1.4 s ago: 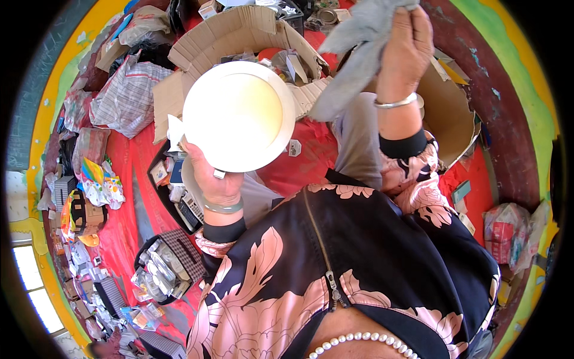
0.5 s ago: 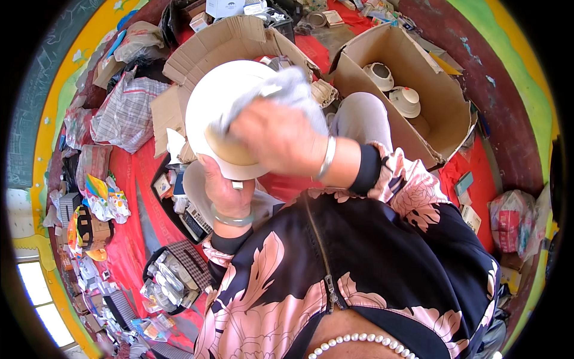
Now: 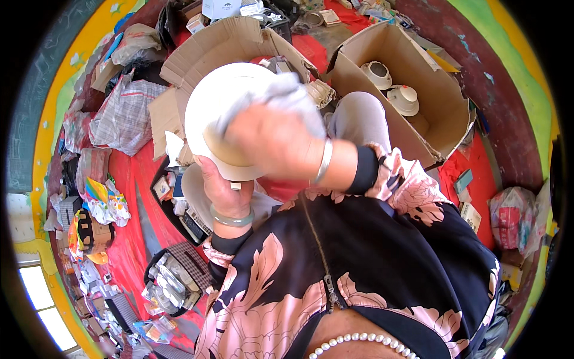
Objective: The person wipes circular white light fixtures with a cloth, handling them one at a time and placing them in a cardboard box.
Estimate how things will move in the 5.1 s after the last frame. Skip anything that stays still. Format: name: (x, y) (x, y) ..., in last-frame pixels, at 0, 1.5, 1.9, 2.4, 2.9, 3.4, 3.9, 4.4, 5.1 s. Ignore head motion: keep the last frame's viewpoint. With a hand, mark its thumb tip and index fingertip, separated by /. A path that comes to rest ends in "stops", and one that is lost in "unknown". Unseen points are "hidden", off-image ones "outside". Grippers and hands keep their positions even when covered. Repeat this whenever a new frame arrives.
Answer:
white round downlight with cream diffuser: (233, 120) (247, 95) (341, 71) (418, 98) (388, 139) (386, 146) (383, 147) (385, 132) hidden
grey wiping cloth: (280, 97) (332, 148) (382, 134) hidden hidden hidden hidden hidden (273, 129)
left hand: (191, 158)/(213, 124) (262, 113)/(239, 97) (292, 54)/(317, 54) (363, 148)/(368, 131) (350, 137)/(359, 134) (355, 138)/(363, 135) (353, 137)/(362, 137) (357, 139)/(367, 131) (245, 87)/(246, 71)
right hand: (250, 136)/(246, 132) (340, 162)/(335, 156) (388, 89)/(371, 83) (428, 105)/(425, 107) (400, 139)/(400, 143) (389, 146)/(390, 150) (392, 148)/(393, 151) (404, 112)/(403, 114) (295, 121)/(274, 121)

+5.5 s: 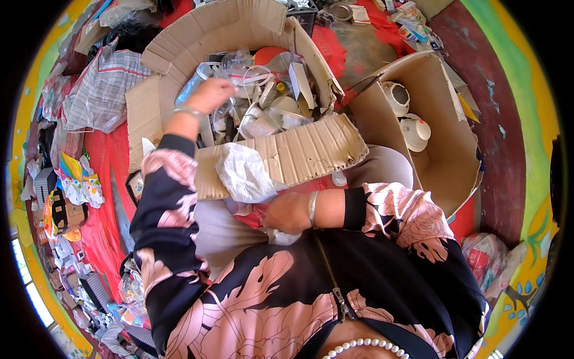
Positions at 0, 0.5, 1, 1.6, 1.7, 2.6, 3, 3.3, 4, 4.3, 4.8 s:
grey wiping cloth: (283, 236) (282, 231) (287, 234) (287, 232) (284, 232) (204, 59) (278, 48) (323, 46) (273, 46) (239, 41) (333, 46)
white downlight with orange spring clips: hidden hidden (244, 118) (198, 64) (181, 63) (207, 84) (223, 67) (207, 71) (239, 78) (231, 99) (232, 84)
left hand: (237, 90)/(234, 92) (248, 120)/(240, 122) (238, 107)/(232, 108) (160, 64)/(174, 61) (135, 72)/(151, 61) (165, 98)/(180, 75) (167, 97)/(189, 75) (146, 106)/(166, 82) (206, 100)/(221, 97) (201, 100)/(216, 96) (170, 105)/(191, 88)
right hand: (280, 227)/(277, 225) (281, 222)/(283, 220) (285, 225)/(286, 220) (290, 225)/(276, 221) (287, 226)/(274, 214) (220, 99)/(211, 58) (287, 27)/(284, 21) (340, 11)/(330, 14) (278, 45)/(265, 33) (246, 79)/(232, 72) (348, 38)/(337, 30)

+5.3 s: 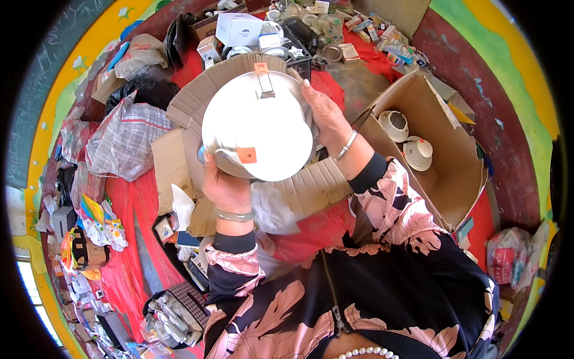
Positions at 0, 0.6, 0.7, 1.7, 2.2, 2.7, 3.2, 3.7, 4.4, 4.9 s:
grey wiping cloth: (309, 117) (314, 87) (307, 86) (255, 101) (252, 99) (324, 106) (281, 120) (289, 119) (281, 124) (283, 126)
white downlight with orange spring clips: (257, 126) (268, 136) (270, 135) (252, 151) (256, 146) (242, 134) (266, 148) (269, 147) (264, 152) (263, 152)
left hand: (203, 155)/(216, 133) (230, 146)/(240, 133) (233, 145)/(244, 134) (233, 143)/(244, 142) (248, 144)/(251, 141) (207, 142)/(222, 133) (235, 150)/(243, 145) (235, 149)/(244, 142) (227, 151)/(238, 147) (228, 152)/(238, 149)
right hand: (308, 80)/(287, 90) (314, 75)/(308, 78) (306, 82)/(300, 83) (251, 140)/(244, 127) (260, 133)/(256, 116) (346, 64)/(336, 62) (268, 98)/(267, 93) (282, 104)/(280, 98) (290, 118)/(275, 110) (288, 112)/(278, 110)

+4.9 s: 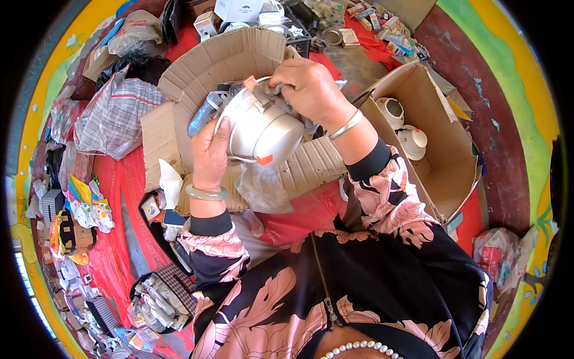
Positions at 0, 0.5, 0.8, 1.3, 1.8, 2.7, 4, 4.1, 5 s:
grey wiping cloth: (283, 97) (255, 67) (310, 60) (280, 102) (281, 95) (294, 91) (297, 88) (285, 95) (256, 107)
white downlight with orange spring clips: (259, 124) (249, 132) (240, 114) (260, 130) (223, 106) (253, 122) (264, 132) (263, 140) (224, 108)
left hand: (222, 121)/(233, 119) (228, 117)/(231, 112) (206, 116)/(218, 111) (210, 124)/(226, 117) (169, 131)/(184, 106) (207, 117)/(215, 107) (227, 124)/(236, 117) (231, 121)/(241, 116) (190, 116)/(203, 111)
right hand: (288, 83)/(278, 80) (249, 111)/(228, 106) (328, 46)/(318, 35) (274, 87)/(263, 74) (274, 76)/(262, 65) (289, 82)/(275, 76) (290, 85)/(278, 78) (287, 86)/(275, 80) (278, 102)/(270, 89)

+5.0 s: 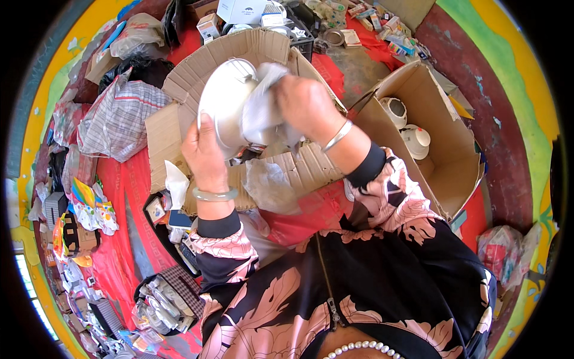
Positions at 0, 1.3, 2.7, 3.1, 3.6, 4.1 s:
grey wiping cloth: (265, 108) (317, 109) (296, 90) (301, 89) (294, 69) (378, 81)
white downlight with orange spring clips: (233, 108) (259, 114) (250, 105) (274, 115) (281, 117) (257, 112)
left hand: (199, 116)/(211, 111) (210, 120)/(224, 111) (213, 127)/(222, 118) (248, 132)/(246, 123) (253, 133)/(250, 123) (203, 132)/(215, 116)
right hand: (286, 102)/(278, 90) (294, 78)/(286, 66) (291, 64)/(299, 46) (280, 83)/(291, 66) (284, 79)/(300, 71) (401, 32)/(393, 19)

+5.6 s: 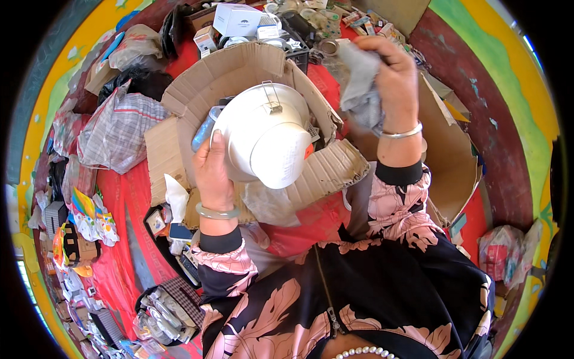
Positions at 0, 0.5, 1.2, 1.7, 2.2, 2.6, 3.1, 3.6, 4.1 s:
grey wiping cloth: (361, 85) (295, 102) (331, 76) (268, 101) (323, 101) (274, 101) (314, 100) (227, 96) (308, 79)
white downlight with orange spring clips: (263, 135) (265, 142) (209, 119) (221, 119) (212, 122) (219, 120) (200, 118) (212, 119) (217, 121)
left hand: (215, 135)/(228, 129) (212, 137)/(227, 124) (172, 144)/(180, 127) (175, 142)/(187, 123) (164, 149)/(175, 128) (172, 144)/(186, 122) (175, 144)/(184, 127) (186, 142)/(197, 124) (181, 145)/(191, 127)
right hand: (364, 59)/(353, 48) (300, 96)/(289, 74) (339, 52)/(340, 51) (283, 108)/(268, 96) (327, 71)/(319, 55) (284, 110)/(276, 105) (318, 71)/(309, 62) (248, 120)/(229, 87) (324, 50)/(314, 31)

